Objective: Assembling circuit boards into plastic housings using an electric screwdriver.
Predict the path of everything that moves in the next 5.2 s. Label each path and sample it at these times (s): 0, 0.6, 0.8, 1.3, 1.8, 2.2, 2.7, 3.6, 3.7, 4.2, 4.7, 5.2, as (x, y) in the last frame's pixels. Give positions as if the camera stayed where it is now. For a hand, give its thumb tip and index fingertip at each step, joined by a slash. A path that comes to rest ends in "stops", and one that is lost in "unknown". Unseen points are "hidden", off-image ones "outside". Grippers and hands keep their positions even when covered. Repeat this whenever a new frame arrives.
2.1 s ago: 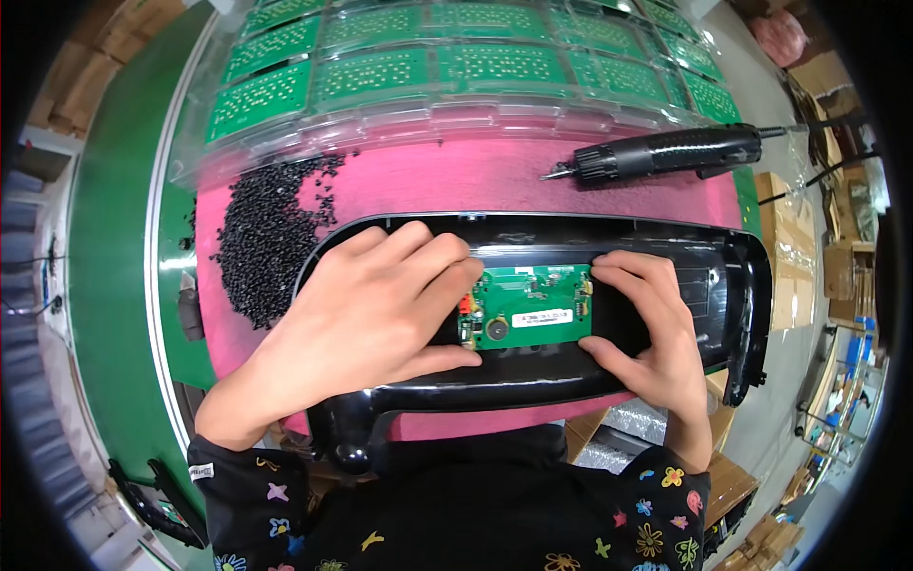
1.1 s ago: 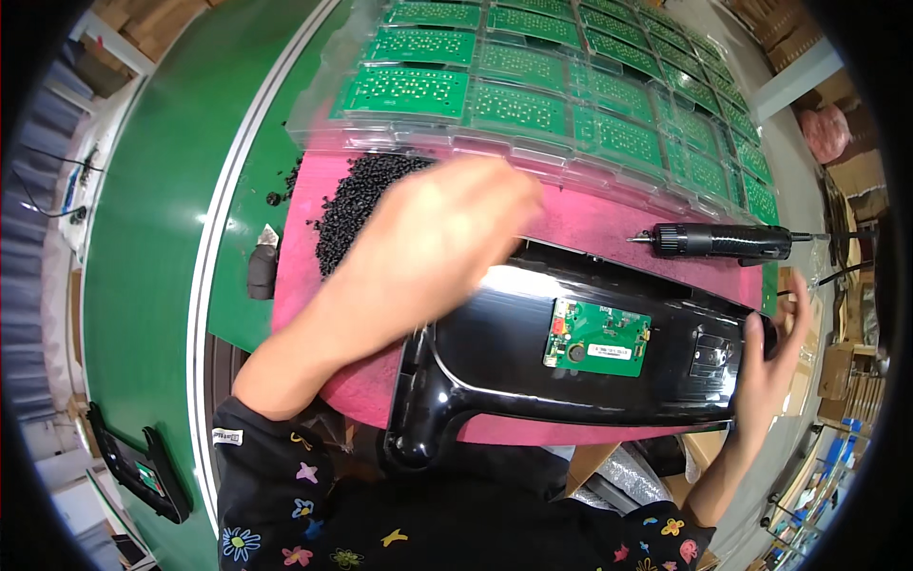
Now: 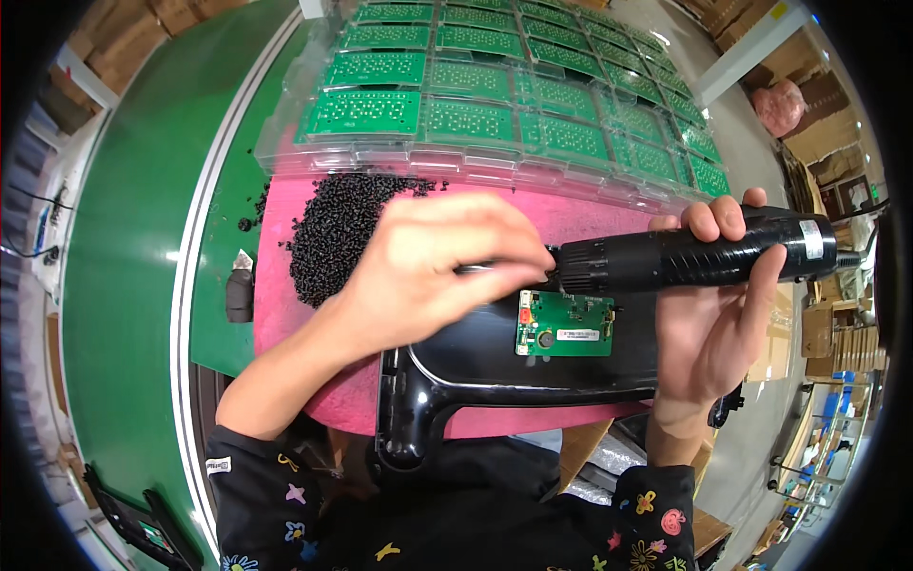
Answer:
black electric screwdriver: (692, 257) (715, 321) (718, 329) (740, 353) (728, 367) (730, 369) (717, 370) (726, 324) (728, 322) (727, 310) (720, 290) (722, 339)
bunch of small black screws: hidden (557, 313) (559, 315) (594, 316) (577, 331) (587, 335) (568, 343) (617, 311) (618, 311) (618, 307) hidden hidden
left hand: (526, 274)/(539, 259) (538, 325)/(554, 301) (538, 323)/(554, 300) (532, 312)/(538, 294) (536, 326)/(546, 303) (535, 324)/(535, 306) (523, 347)/(538, 326) (516, 358)/(519, 335) (514, 357)/(518, 339) (510, 354)/(511, 343) (500, 351)/(486, 340) (514, 354)/(506, 337)
right hand: (781, 252)/(750, 185) (814, 361)/(805, 252) (813, 370)/(807, 262) (821, 429)/(842, 310) (804, 450)/(834, 325) (800, 454)/(833, 335) (780, 457)/(822, 340) (803, 335)/(783, 290) (790, 317)/(770, 282) (772, 301)/(757, 267) (739, 294)/(716, 258) (788, 375)/(776, 321)

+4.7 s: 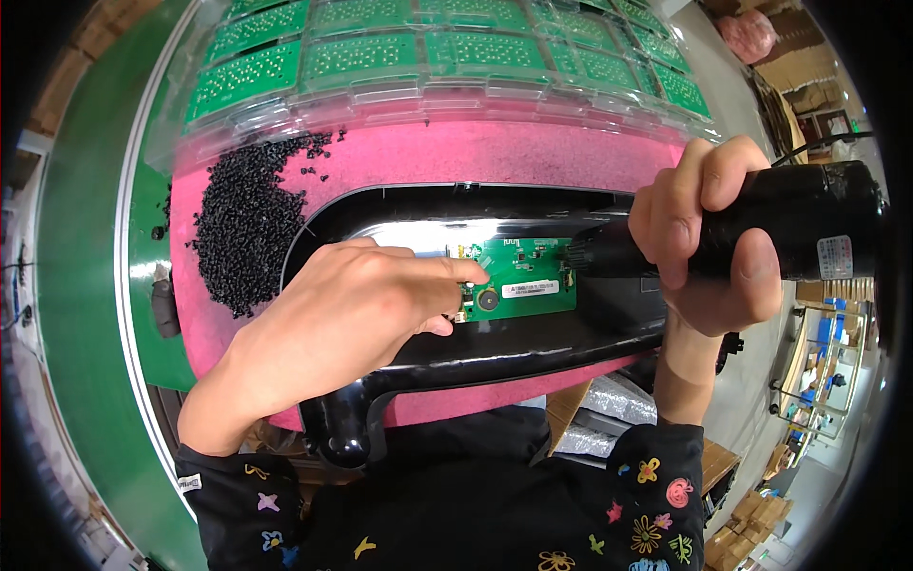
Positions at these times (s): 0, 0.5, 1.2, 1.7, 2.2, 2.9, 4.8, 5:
black electric screwdriver: (720, 231) (732, 311) (670, 398) (648, 289) (626, 279) (637, 195) (213, 330) (239, 289)
left hand: (440, 320)/(418, 310) (456, 322)/(440, 304) (467, 329)/(456, 304) (427, 272)/(422, 254) (415, 317)/(407, 302) (425, 267)/(434, 239) (325, 365)/(320, 280) (351, 351)/(361, 257)
right hand: (754, 242)/(710, 183) (822, 374)/(806, 284) (740, 565)/(798, 442) (741, 347)/(683, 210) (671, 321)/(633, 190) (614, 257)/(565, 155) (459, 345)/(440, 332) (471, 346)/(451, 328)

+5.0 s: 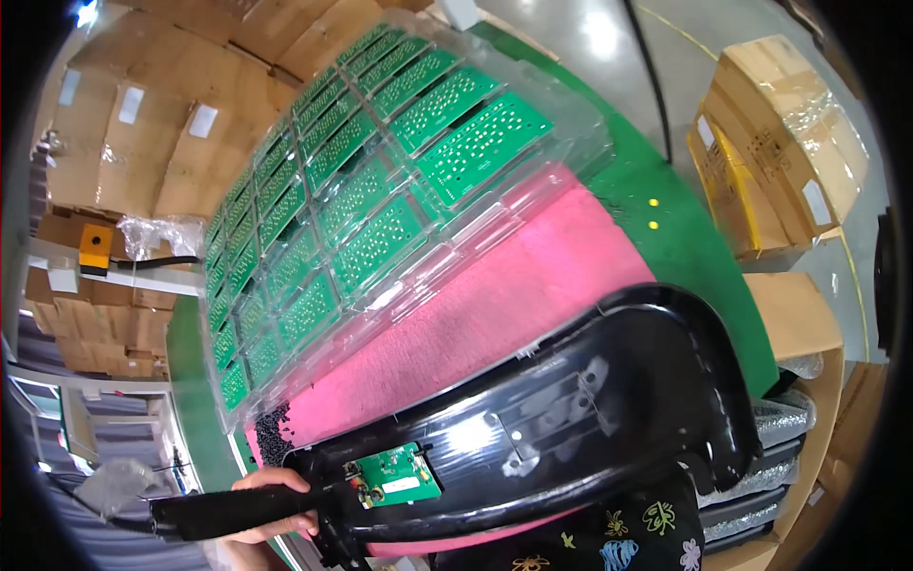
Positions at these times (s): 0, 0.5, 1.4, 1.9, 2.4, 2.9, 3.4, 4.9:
black electric screwdriver: (240, 510) (285, 427) (486, 303) (502, 418) (527, 431) (532, 406) (522, 454) (521, 494)
left hand: (306, 524)/(296, 485) (327, 509)/(326, 470) (326, 462)/(295, 430) (349, 487)/(321, 461) (351, 494)/(321, 468) (352, 486)/(326, 470) (336, 479)/(323, 475) (332, 470)/(321, 461)
right hand: (511, 469)/(495, 456) (513, 530)/(487, 505) (273, 520)/(252, 490) outside/(201, 539) outside/(210, 544) outside/(211, 523) outside/(215, 545) outside/(267, 552)

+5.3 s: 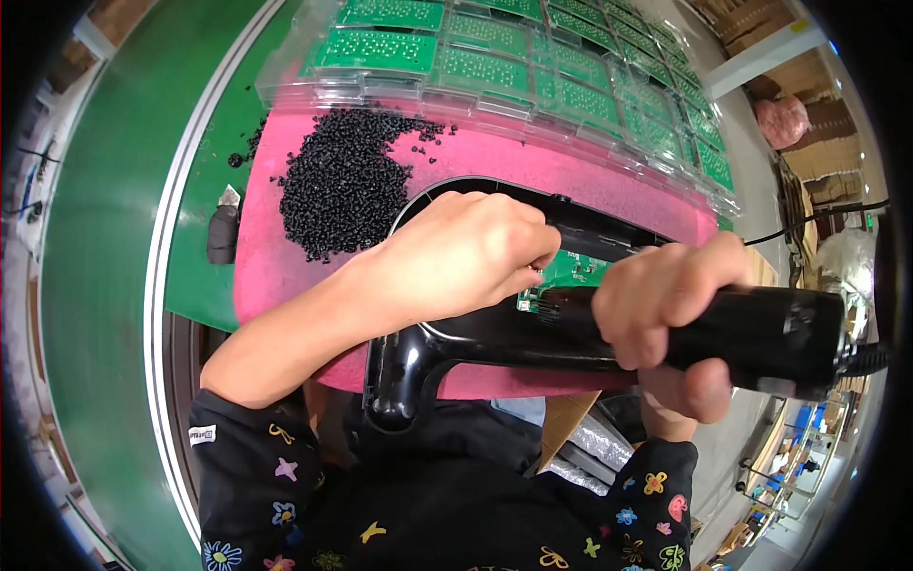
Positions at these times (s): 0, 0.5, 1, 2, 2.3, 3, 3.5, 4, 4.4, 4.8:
black electric screwdriver: (692, 328) (734, 327) (753, 329) (743, 313) (716, 237) (690, 199) stops
black plastic housing: (559, 297) (559, 297) (559, 297) (572, 290) (566, 328) (114, 252) (52, 192) (71, 252) (56, 309) (56, 309)
green circuit board: (565, 280) (565, 280) (565, 280) (580, 281) (573, 318) (65, 150) (59, 176) (53, 231) (60, 333) (60, 333)
black plastic housing: hidden hidden hidden hidden hidden (648, 406) (620, 409) (678, 436) (669, 351) (628, 322)
left hand: (530, 271)/(531, 253) (542, 284)/(551, 267) (503, 308)/(557, 245) (504, 213)/(526, 176) (507, 247)/(504, 223) (51, 245)/(47, 233) (27, 264)/(40, 229) (66, 158)/(73, 129) (607, 319)/(633, 230) (564, 236)/(560, 214)
right hand: (715, 406)/(696, 299) (822, 409)/(816, 321) (794, 357)/(777, 301) (766, 356)/(743, 291) (768, 218)/(754, 206) (752, 408)/(758, 418) (643, 399)/(630, 398) (718, 441)/(713, 435) (623, 376)/(659, 308) (653, 250)/(662, 256)

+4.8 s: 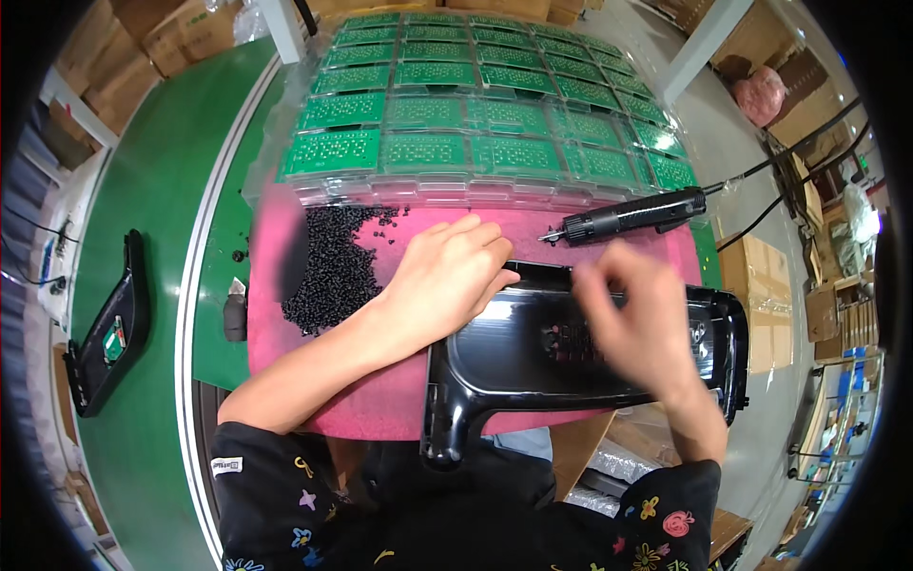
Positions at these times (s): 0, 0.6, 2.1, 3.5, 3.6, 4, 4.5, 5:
black plastic housing: (592, 343) (554, 321) (525, 328) stops
green circuit board: (672, 174) (663, 166) (502, 265) (522, 320) (521, 320) (520, 317) stops
left hand: (503, 277)/(494, 260) (442, 263)/(454, 243) (488, 287)/(495, 246) (468, 355)/(484, 288) (466, 357)/(481, 289) (465, 354)/(480, 286) (466, 354)/(480, 285) (466, 345)/(471, 278)
right hand: (586, 271)/(598, 274) (667, 156)/(664, 146) (550, 275)/(535, 240) (576, 344)/(578, 292) (575, 344)/(576, 290) unknown

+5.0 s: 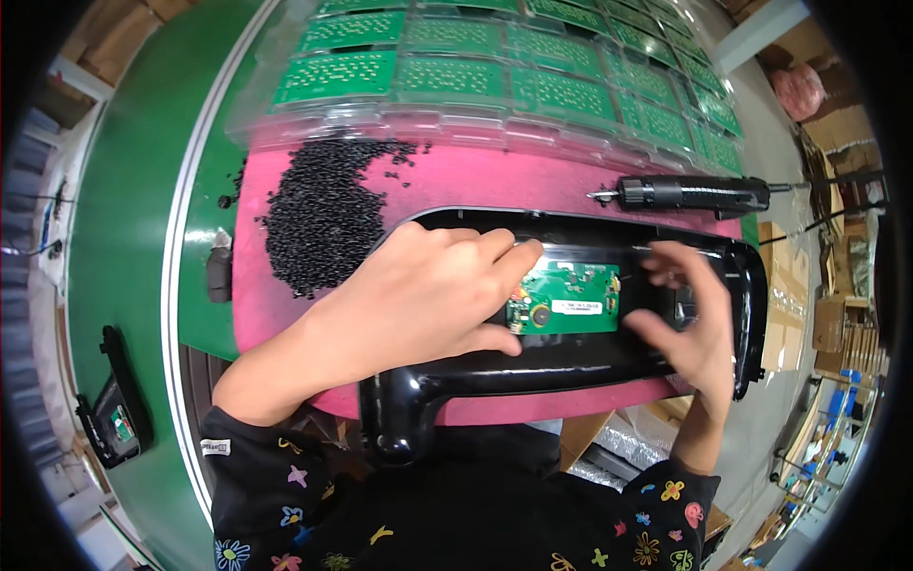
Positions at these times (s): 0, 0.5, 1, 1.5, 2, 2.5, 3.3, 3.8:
black electric screwdriver: (692, 193) (700, 177) (719, 159) (723, 260) (735, 288) (729, 294) (765, 294) (762, 273)
bunch of small black screws: hidden hidden (596, 182) (580, 277) (594, 271) (584, 279) (648, 286) (651, 283)
left hand: (503, 332)/(519, 250) (403, 177)/(402, 159) (410, 170)/(412, 155) (534, 273)/(543, 250) (537, 280)/(548, 260) (532, 287)/(534, 277) (529, 329)/(524, 305) (519, 324)/(508, 307)
right hand: (644, 315)/(663, 247) (760, 159)/(784, 156) (800, 143)/(752, 106) (849, 278)/(803, 178) (858, 355)/(836, 231) (848, 372)/(824, 240) (845, 349)/(774, 240) (803, 312)/(732, 216)

